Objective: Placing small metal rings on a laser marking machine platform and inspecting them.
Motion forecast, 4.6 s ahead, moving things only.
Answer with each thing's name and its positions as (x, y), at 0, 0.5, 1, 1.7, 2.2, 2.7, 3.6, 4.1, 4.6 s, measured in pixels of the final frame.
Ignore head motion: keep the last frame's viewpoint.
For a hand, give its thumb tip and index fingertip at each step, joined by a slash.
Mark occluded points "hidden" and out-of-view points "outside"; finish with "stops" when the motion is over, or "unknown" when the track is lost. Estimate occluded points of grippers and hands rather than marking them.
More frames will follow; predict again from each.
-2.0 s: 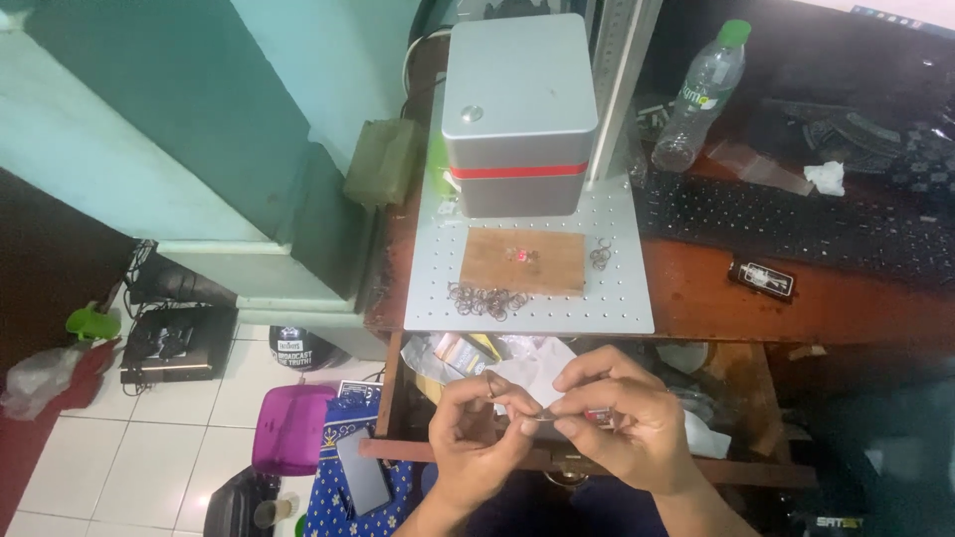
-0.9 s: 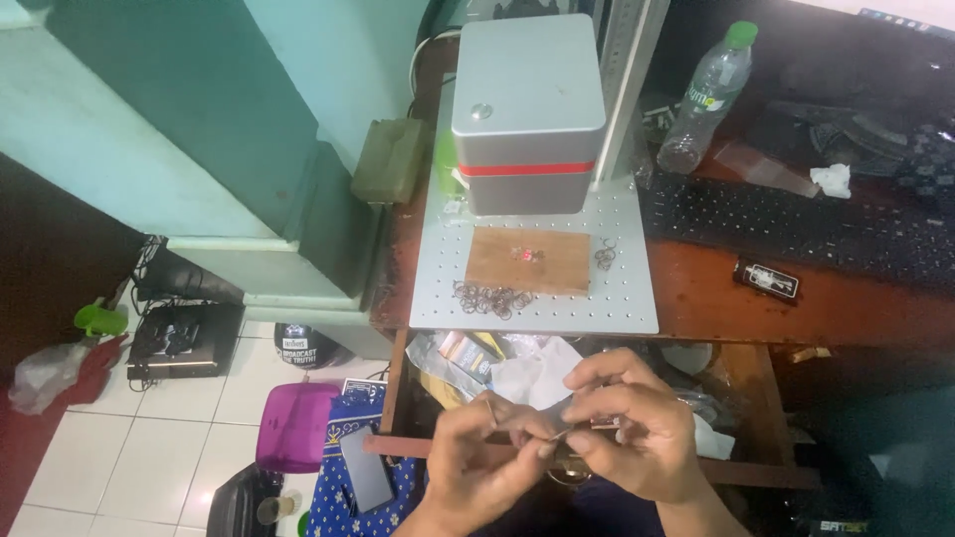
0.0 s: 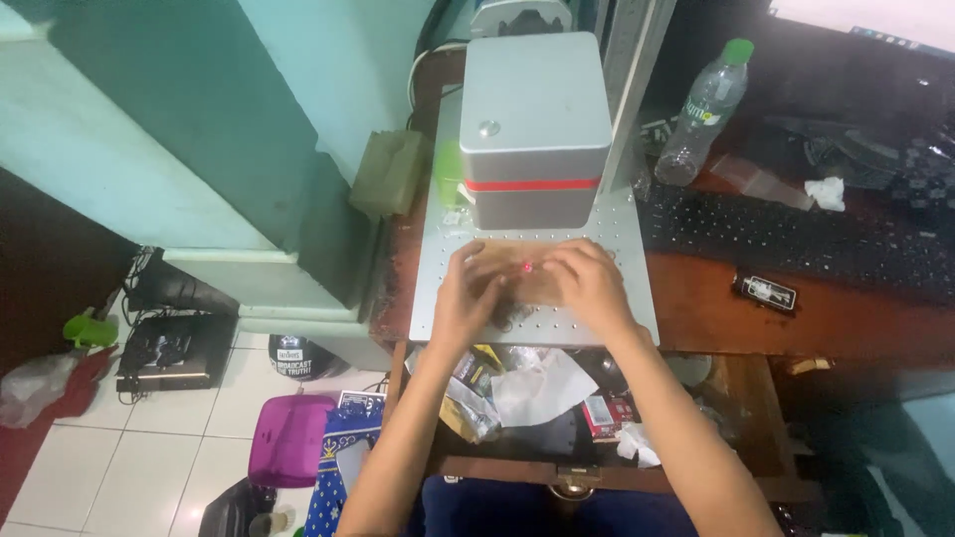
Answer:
left hand: (502, 282)/(481, 245) (515, 269)/(504, 241) stops

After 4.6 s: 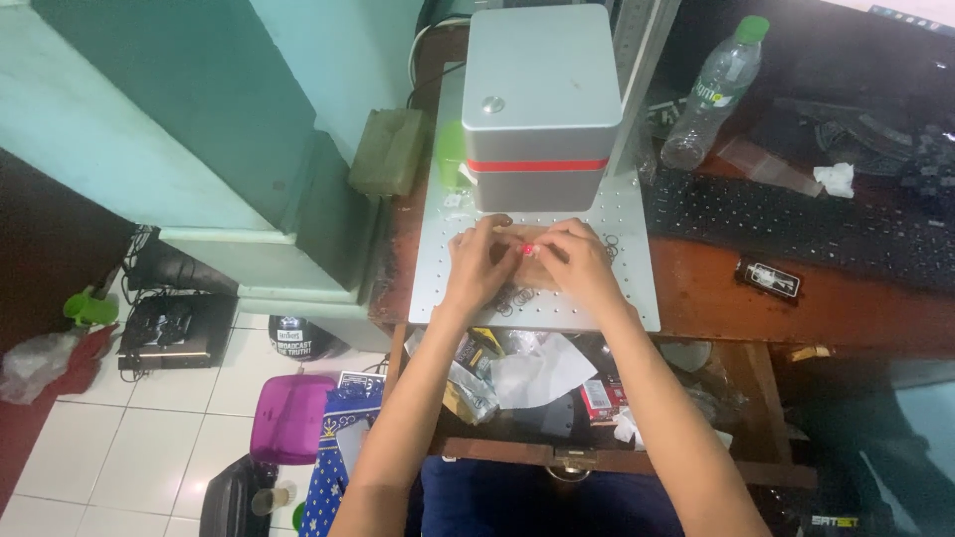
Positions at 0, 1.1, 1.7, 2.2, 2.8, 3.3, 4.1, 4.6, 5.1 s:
small metal ring: (528, 249) (551, 382) (556, 448) (564, 456) (618, 255) hidden hidden hidden hidden
small metal ring: hidden (498, 347) (473, 401) (481, 421) (510, 382) (536, 368) (547, 398) (554, 414) (552, 409)
left hand: (517, 252)/(510, 223) (540, 384)/(508, 347) (535, 432)/(491, 409) (543, 450)/(498, 427) (511, 397)/(519, 387) (533, 381)/(539, 372) (543, 399)/(541, 393) (542, 411)/(545, 404) (535, 405)/(541, 401)
right hand: (538, 248)/(537, 244) (563, 392)/(566, 378) (575, 454)/(574, 433) (593, 468)/(579, 444) (626, 271)/(624, 263) (596, 277)/(594, 255) (556, 409)/(559, 399) (561, 407)/(559, 399) (561, 415)/(560, 402)

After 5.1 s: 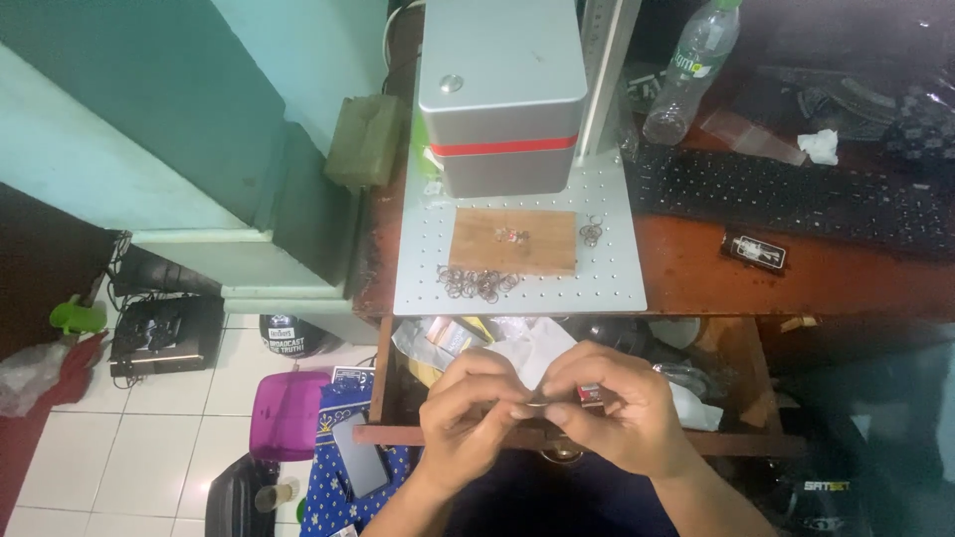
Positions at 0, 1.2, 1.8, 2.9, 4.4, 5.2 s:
small metal ring: (537, 403) (541, 419) (545, 423) (550, 445) (566, 448) (560, 444)
left hand: (519, 400)/(526, 395) (525, 413)/(526, 408) (532, 414)/(536, 408) (539, 428)/(545, 417) (543, 447)/(547, 435) (543, 438)/(542, 428)
right hand: (546, 409)/(545, 395) (549, 423)/(552, 401) (558, 430)/(563, 413) (563, 468)/(563, 443) (587, 452)/(583, 430) (574, 439)/(579, 421)

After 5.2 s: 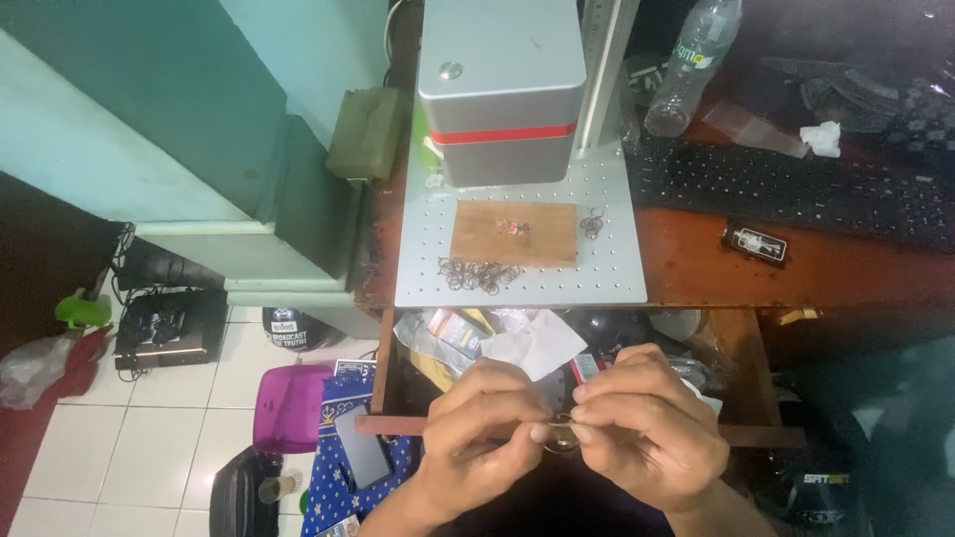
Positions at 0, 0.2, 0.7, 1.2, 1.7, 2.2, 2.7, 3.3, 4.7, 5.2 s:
small metal ring: (560, 431) (552, 415) (548, 410) (531, 305) (515, 233) stops
left hand: (543, 425)/(542, 415) (533, 410)/(537, 403) (541, 402)/(542, 397) (523, 296)/(521, 287) (508, 235)/(510, 226) (508, 232)/(509, 224) stops
right hand: (574, 427)/(579, 409) (554, 432)/(568, 400) (564, 417)/(563, 398) (551, 295)/(546, 298) (534, 234)/(534, 232) (517, 229)/(520, 224) (683, 161)/(679, 141) (531, 226)/(526, 210) (521, 230)/(521, 226) (519, 231)/(520, 226)

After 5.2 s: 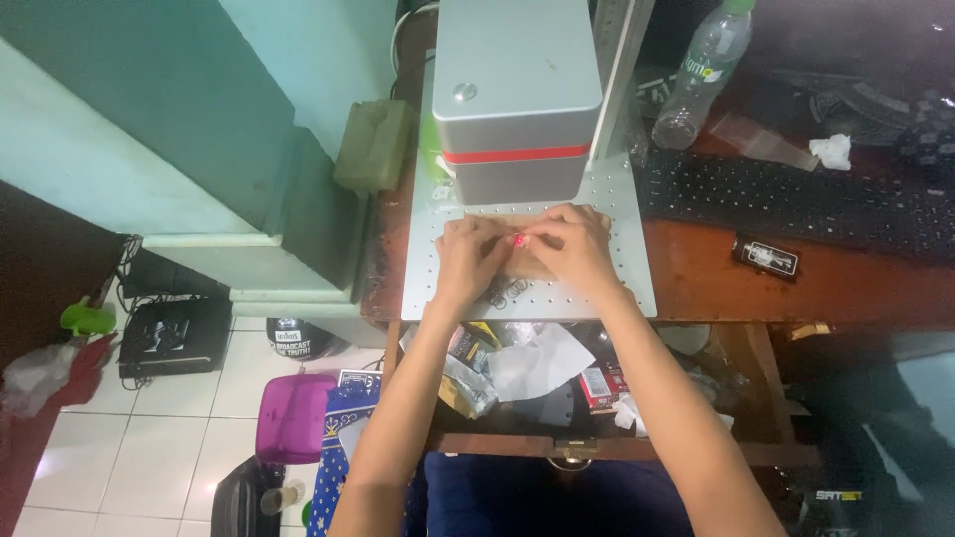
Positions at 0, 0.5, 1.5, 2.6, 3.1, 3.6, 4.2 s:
small metal ring: (519, 240) (521, 239) (538, 359) (604, 246) hidden hidden hidden
left hand: (512, 237)/(512, 235) (515, 238)/(515, 236) (536, 366)/(537, 351) (486, 323)/(479, 306) (486, 321)/(488, 308) (495, 305)/(497, 294) (500, 296)/(504, 285)
right hand: (525, 241)/(526, 236) (525, 241)/(526, 237) (541, 370)/(548, 354) (607, 252)/(611, 246) (521, 289)/(516, 287) (529, 281)/(527, 278) (525, 296)/(521, 289)

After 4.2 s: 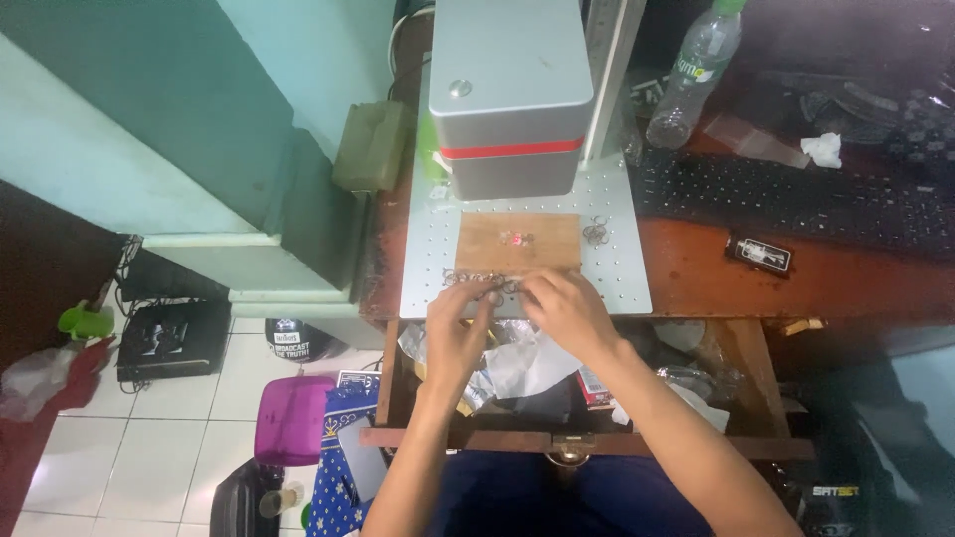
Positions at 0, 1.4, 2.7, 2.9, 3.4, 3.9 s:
small metal ring: (510, 283) (527, 380) (535, 408) (536, 417) (538, 417) (539, 404)
left hand: (498, 295)/(501, 284) (516, 383)/(518, 380) (522, 406)/(534, 399) (528, 408)/(532, 411) (541, 408)/(543, 405) (530, 398)/(537, 396)
right hand: (522, 295)/(518, 288) (535, 384)/(534, 373) (553, 418)/(551, 404) (551, 419)/(547, 404) (549, 424)/(545, 409) (555, 421)/(554, 403)

